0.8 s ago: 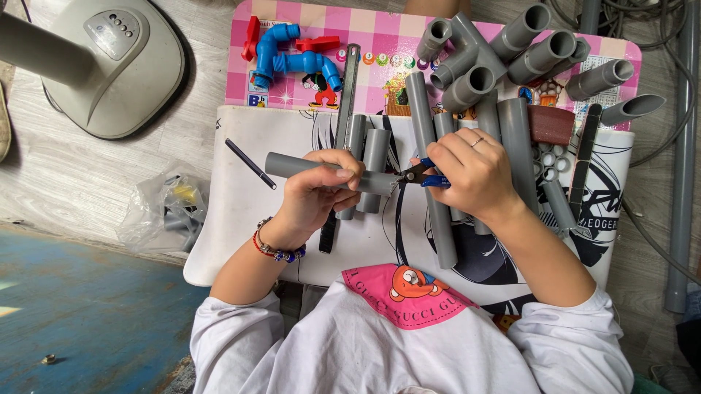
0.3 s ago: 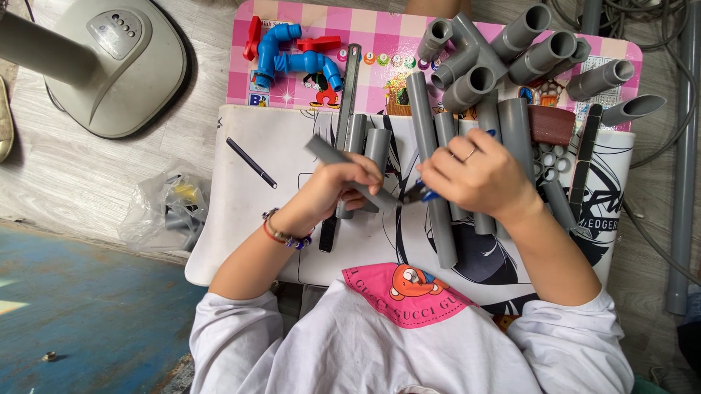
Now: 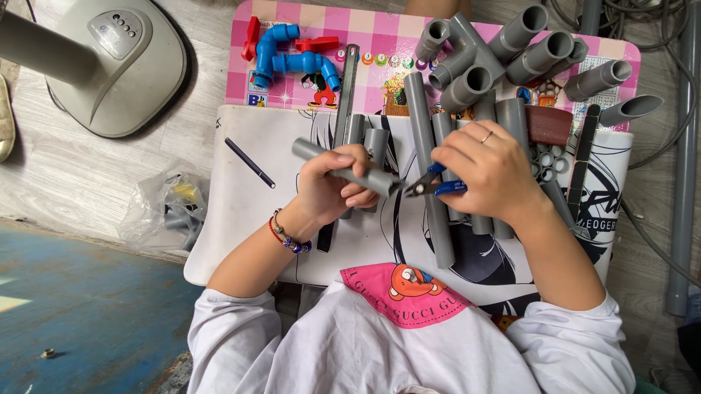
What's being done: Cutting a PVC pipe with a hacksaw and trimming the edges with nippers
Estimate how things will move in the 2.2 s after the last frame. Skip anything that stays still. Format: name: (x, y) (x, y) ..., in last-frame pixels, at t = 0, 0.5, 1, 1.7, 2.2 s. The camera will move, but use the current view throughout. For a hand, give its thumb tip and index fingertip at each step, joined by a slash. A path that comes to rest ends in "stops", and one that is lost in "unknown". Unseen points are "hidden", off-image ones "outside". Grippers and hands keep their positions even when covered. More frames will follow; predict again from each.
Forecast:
grey PVC pipe with jagged end: (346, 167) (347, 179) (350, 184) (323, 147) (341, 165)
blue-handled nippers: (432, 183) (413, 193) (422, 196) (413, 186) (413, 196)
left hand: (345, 162)/(356, 174) (341, 186)/(354, 184) (361, 199)/(368, 195) (333, 147)/(346, 147) (346, 171)/(356, 169)
right hand: (429, 168)/(436, 158) (404, 213)/(396, 212) (419, 211)/(407, 224) (394, 191)/(403, 210) (422, 211)/(393, 220)

